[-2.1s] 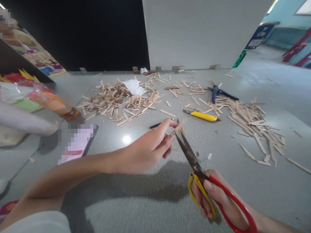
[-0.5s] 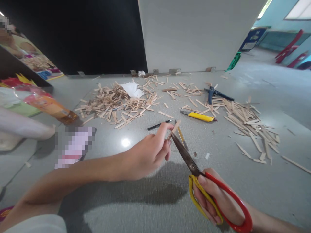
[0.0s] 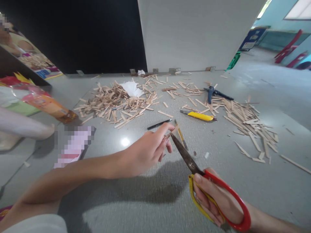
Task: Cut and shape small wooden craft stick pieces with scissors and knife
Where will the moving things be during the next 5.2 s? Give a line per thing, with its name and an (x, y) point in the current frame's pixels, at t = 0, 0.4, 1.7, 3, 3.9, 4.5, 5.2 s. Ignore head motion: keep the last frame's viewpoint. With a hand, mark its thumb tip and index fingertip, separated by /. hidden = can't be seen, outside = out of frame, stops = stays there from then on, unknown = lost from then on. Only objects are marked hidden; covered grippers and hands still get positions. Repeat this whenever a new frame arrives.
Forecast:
scissors with red and yellow handles: (200, 174) (201, 174) (198, 174) (201, 172) (212, 169) (203, 177) (210, 153)
small wooden craft stick: (173, 131) (174, 130) (170, 133) (174, 128) (176, 123) (178, 126) (173, 120)
left hand: (169, 138)/(175, 136) (168, 136)/(175, 134) (165, 140)/(174, 137) (162, 133)/(171, 133) (167, 132)/(173, 133) (170, 137)/(177, 130) (170, 131)/(164, 131)
right hand: (191, 171)/(206, 207) (192, 170)/(205, 206) (196, 170)/(200, 206) (193, 168)/(207, 201) (212, 171)/(201, 180) (207, 183)/(203, 207) (195, 153)/(211, 169)

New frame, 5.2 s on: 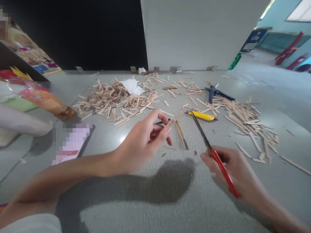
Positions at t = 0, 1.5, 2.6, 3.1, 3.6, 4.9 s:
scissors with red and yellow handles: (213, 153) (213, 134) stops
small wooden craft stick: (175, 118) (161, 126) stops
slim metal and yellow craft knife: (182, 135) (171, 132) (169, 133) (169, 133) (169, 136) (168, 138)
left hand: (172, 129)/(166, 129) (164, 132)/(164, 131) (162, 133)/(165, 132) (161, 135)/(165, 133) (161, 135)/(164, 133) (163, 134)/(163, 131)
right hand: (196, 153)/(212, 169) (180, 140)/(173, 134) (180, 141)/(170, 132) (180, 143)/(171, 132) (180, 146)/(169, 133) (176, 148)/(167, 137)

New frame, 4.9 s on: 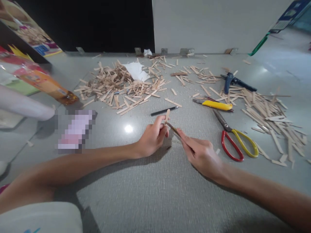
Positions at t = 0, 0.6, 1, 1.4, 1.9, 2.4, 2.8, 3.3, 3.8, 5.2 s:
slim metal and yellow craft knife: (176, 131) (178, 129) (178, 130) (180, 125) (182, 124) (182, 123) (183, 123) (182, 127) (181, 128) (178, 126)
left hand: (169, 126)/(169, 122) (173, 120)/(171, 119) (172, 121)/(169, 120) (175, 120)/(170, 120) (173, 119)/(168, 119) stops
right hand: (184, 142)/(174, 130) (185, 138)/(175, 125) (185, 137)/(176, 127) (186, 130)/(176, 125) (188, 127)/(176, 122) (189, 127)/(177, 121) (189, 129)/(180, 121) (187, 132)/(177, 123) stops

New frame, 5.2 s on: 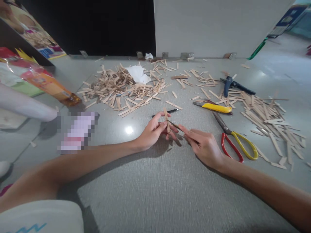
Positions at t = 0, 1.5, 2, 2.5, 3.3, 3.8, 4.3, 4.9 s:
small wooden craft stick: (167, 120) (173, 120) (169, 118) (171, 120) (172, 120) (176, 121) (174, 119) (177, 120)
slim metal and yellow craft knife: (179, 128) (184, 127) (189, 121) (188, 123) (194, 120) (187, 129) (185, 130) (185, 132)
left hand: (173, 120)/(171, 119) (177, 126)/(181, 123) (171, 119)/(173, 126) (173, 123)/(173, 130) (173, 126)/(179, 122) (177, 125)/(173, 127) (176, 125)/(166, 127) (177, 130)/(168, 131)
right hand: (187, 134)/(176, 127) (198, 131)/(183, 127) (195, 128)/(185, 118) (192, 128)/(185, 121) (196, 126)/(194, 125) (190, 132)/(182, 124) (190, 135)/(180, 125) (189, 137)/(179, 127)

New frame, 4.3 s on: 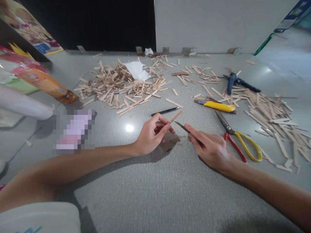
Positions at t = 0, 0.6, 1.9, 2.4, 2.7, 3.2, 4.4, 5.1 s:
small wooden craft stick: (174, 118) (177, 120) (174, 129) (175, 120) (177, 119) (174, 117) (177, 124) (181, 132)
slim metal and yellow craft knife: (186, 130) (186, 132) (183, 136) (184, 135) (185, 134) (187, 133) (186, 132) (201, 128)
left hand: (176, 125)/(166, 127) (177, 130)/(167, 131) (173, 131)/(174, 134) (182, 128)/(178, 135) (183, 127)/(180, 133) (179, 126)/(175, 123) (173, 123)/(170, 131) (175, 129)/(176, 132)
right hand: (191, 135)/(180, 125) (190, 138)/(180, 127) (187, 143)/(177, 130) (188, 141)/(179, 132) (188, 140)/(180, 129) (190, 139)/(182, 128) (188, 137)/(181, 127) (186, 133)/(185, 138)

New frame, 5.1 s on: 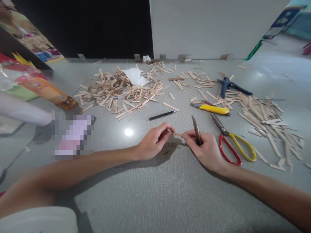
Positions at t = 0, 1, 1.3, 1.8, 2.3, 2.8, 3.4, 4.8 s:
small wooden craft stick: (178, 135) (177, 139) (177, 136) (179, 137) (171, 120) (174, 124) (176, 125) (174, 122)
slim metal and yellow craft knife: (196, 131) (191, 134) (192, 131) (196, 130) (184, 136) (181, 138) (181, 136) (179, 134)
left hand: (172, 132)/(173, 135) (169, 139)/(174, 141) (170, 137)/(174, 138) (173, 136)/(173, 140) (169, 129)/(165, 137) (169, 134)/(167, 139) (168, 134)/(169, 136) (178, 132)/(171, 145)
right hand: (183, 136)/(182, 140) (179, 140)/(184, 149) (182, 137)/(184, 145) (186, 134)/(185, 141) (185, 140)/(176, 136) (185, 144)/(176, 135) (185, 142)/(177, 131) (180, 138)/(169, 136)

